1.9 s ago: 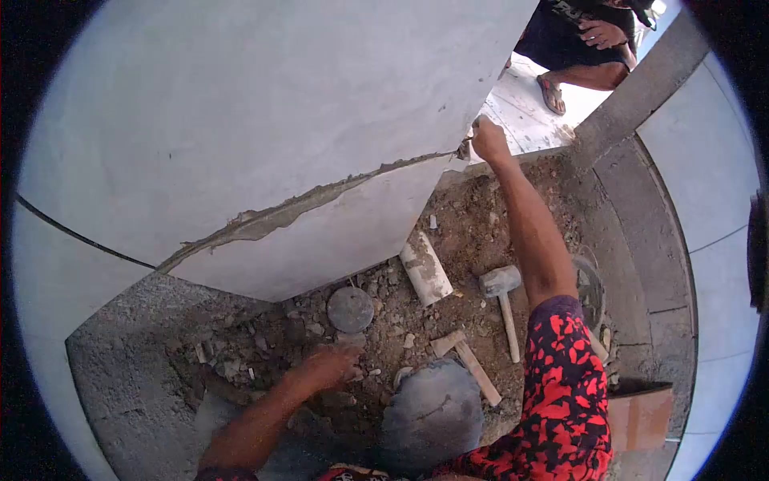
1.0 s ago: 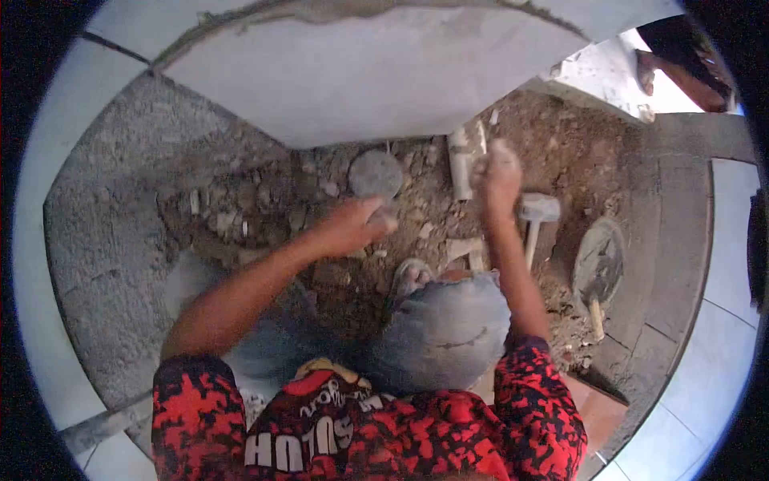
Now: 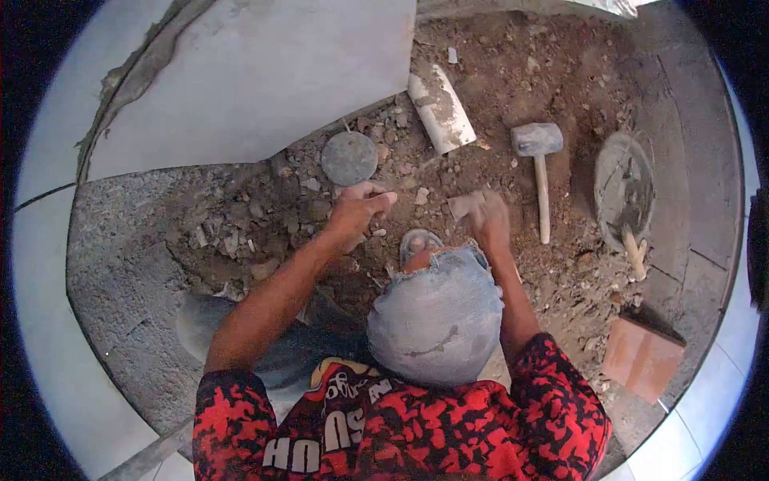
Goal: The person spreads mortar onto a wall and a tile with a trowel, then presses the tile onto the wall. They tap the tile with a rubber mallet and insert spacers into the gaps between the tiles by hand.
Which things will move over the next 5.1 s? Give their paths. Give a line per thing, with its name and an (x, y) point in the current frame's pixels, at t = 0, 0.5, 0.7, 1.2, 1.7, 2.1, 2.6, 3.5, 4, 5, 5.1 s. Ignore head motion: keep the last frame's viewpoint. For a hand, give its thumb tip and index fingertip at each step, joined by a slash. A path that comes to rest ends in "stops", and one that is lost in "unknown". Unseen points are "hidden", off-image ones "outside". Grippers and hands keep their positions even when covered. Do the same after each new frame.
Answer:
hatchet-style hammer with wooden handle: (475, 212) (474, 218) (463, 207) (365, 192) (411, 206) (503, 261) (515, 310) (531, 230) (542, 239) (698, 318) (703, 375)
long thin metal nail: (415, 172) (388, 166) (374, 164) (135, 274) (291, 208) (456, 215) (468, 177) (491, 89) (540, 149) hidden hidden
left hand: (391, 198)/(388, 199) (391, 200)/(388, 191) (353, 198)/(348, 193) (146, 306)/(149, 302) (275, 228)/(271, 226) (433, 223)/(424, 217) (479, 260)/(474, 253) (478, 103)/(459, 99) (534, 151)/(524, 146) unknown
right hand: (472, 209)/(481, 191) (465, 236)/(475, 214) (456, 233)/(461, 213) (387, 200)/(373, 175) (419, 227)/(419, 199) (492, 289)/(508, 270) (503, 328)/(521, 320) (519, 262)/(533, 243) (529, 264)/(542, 250) (656, 339)/(686, 308) (662, 388)/(702, 365)

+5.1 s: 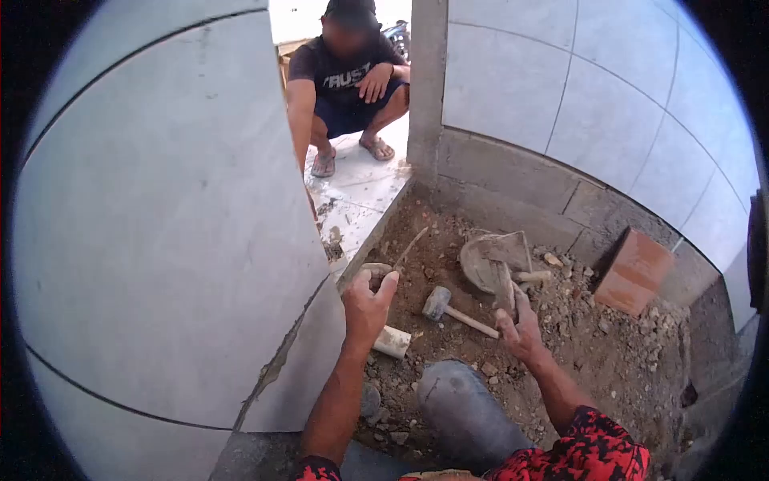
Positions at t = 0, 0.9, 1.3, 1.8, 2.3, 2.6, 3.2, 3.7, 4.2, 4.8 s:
hatchet-style hammer with wooden handle: (505, 290) (394, 244) (346, 262) (338, 268) (333, 260) (326, 263) (339, 262) (340, 259) (332, 266) (426, 277)
long thin metal nail: (408, 249) (334, 199) (303, 227) (293, 230) (297, 228) (297, 224) (303, 230) (298, 234) (296, 228) hidden
left hand: (392, 276)/(387, 275) (324, 180)/(320, 175) (289, 207)/(284, 203) (279, 205)/(274, 204) (287, 215)/(281, 211) (290, 212)/(283, 208) (290, 210)/(282, 207) (283, 211)/(275, 210) (286, 209)/(279, 208) (374, 320)/(370, 310)
right hand: (506, 312)/(514, 284) (413, 242)/(395, 230) (374, 251)/(351, 240) (366, 256)/(342, 246) (363, 249)/(342, 230) (357, 252)/(342, 229) (363, 254)/(342, 238) (360, 259)/(344, 241) (360, 251)/(339, 238) (432, 285)/(424, 268)

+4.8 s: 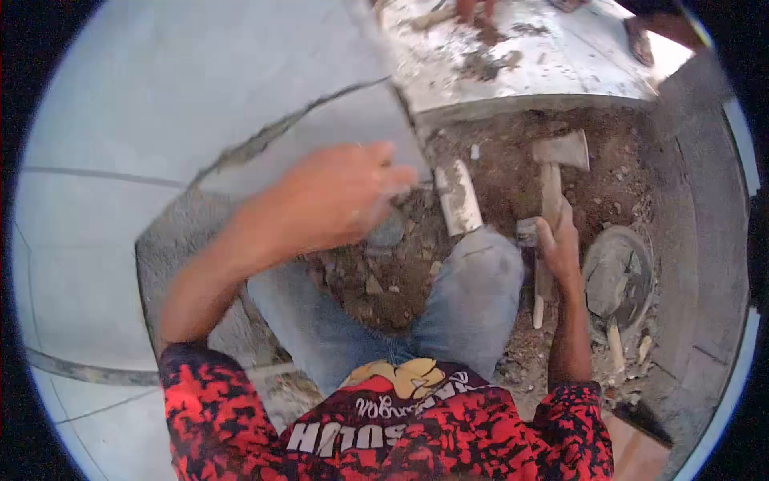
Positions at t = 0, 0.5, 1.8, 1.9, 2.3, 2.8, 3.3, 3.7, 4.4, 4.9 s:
hatchet-style hammer with wooden handle: (552, 204) hidden (447, 288) (447, 288) (447, 288) (447, 288) (447, 288) (447, 288) hidden hidden
pale ceramic wall tile: (330, 135) (330, 135) (330, 135) (330, 135) (267, 189) (276, 178) (273, 184) (301, 183) (320, 189) (327, 192)
left hand: (376, 200)/(387, 181) (339, 266)/(344, 262) (257, 212)/(263, 212) (257, 209)/(259, 206) (245, 207)/(249, 204) (242, 203)/(247, 202) stops
right hand: (543, 222)/(559, 195) (510, 319)/(521, 296) (399, 141)/(409, 123) (401, 141)/(413, 127) (392, 138)/(409, 125) (397, 132)/(416, 123) (409, 133)/(417, 126) (407, 136)/(414, 130) (406, 121)/(420, 113) (389, 96)/(401, 81)

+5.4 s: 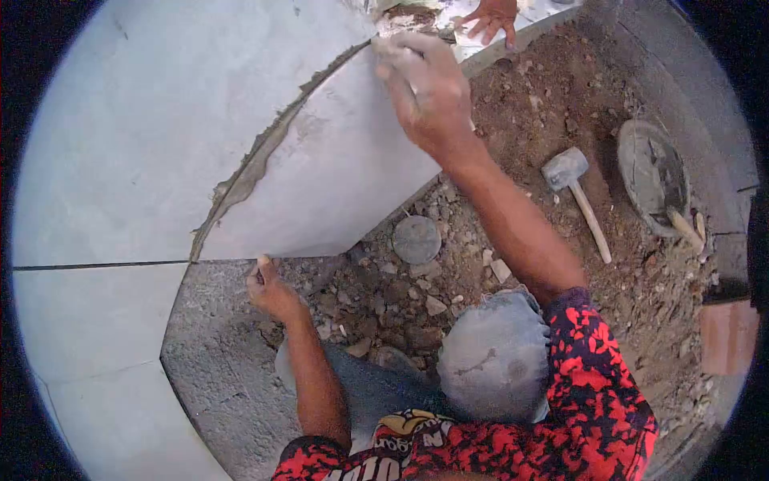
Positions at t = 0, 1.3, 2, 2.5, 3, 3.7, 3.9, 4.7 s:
pale ceramic wall tile: (327, 168) (328, 178) (348, 152) (358, 139) (357, 141) (369, 141) (373, 141) (375, 138)
left hand: (261, 258)/(265, 260) (257, 267)/(252, 272) (257, 267)/(258, 271) (355, 264)/(356, 262) (364, 262)/(365, 258) (365, 241)/(369, 237) (364, 236)/(368, 234) (372, 234)/(375, 231)
right hand: (386, 66)/(382, 47) (373, 243)/(373, 241) (365, 229)/(359, 227) (366, 229)/(365, 226) (366, 230)/(367, 228) (366, 231)/(363, 231) (369, 231)/(367, 231) (389, 215)/(381, 215)

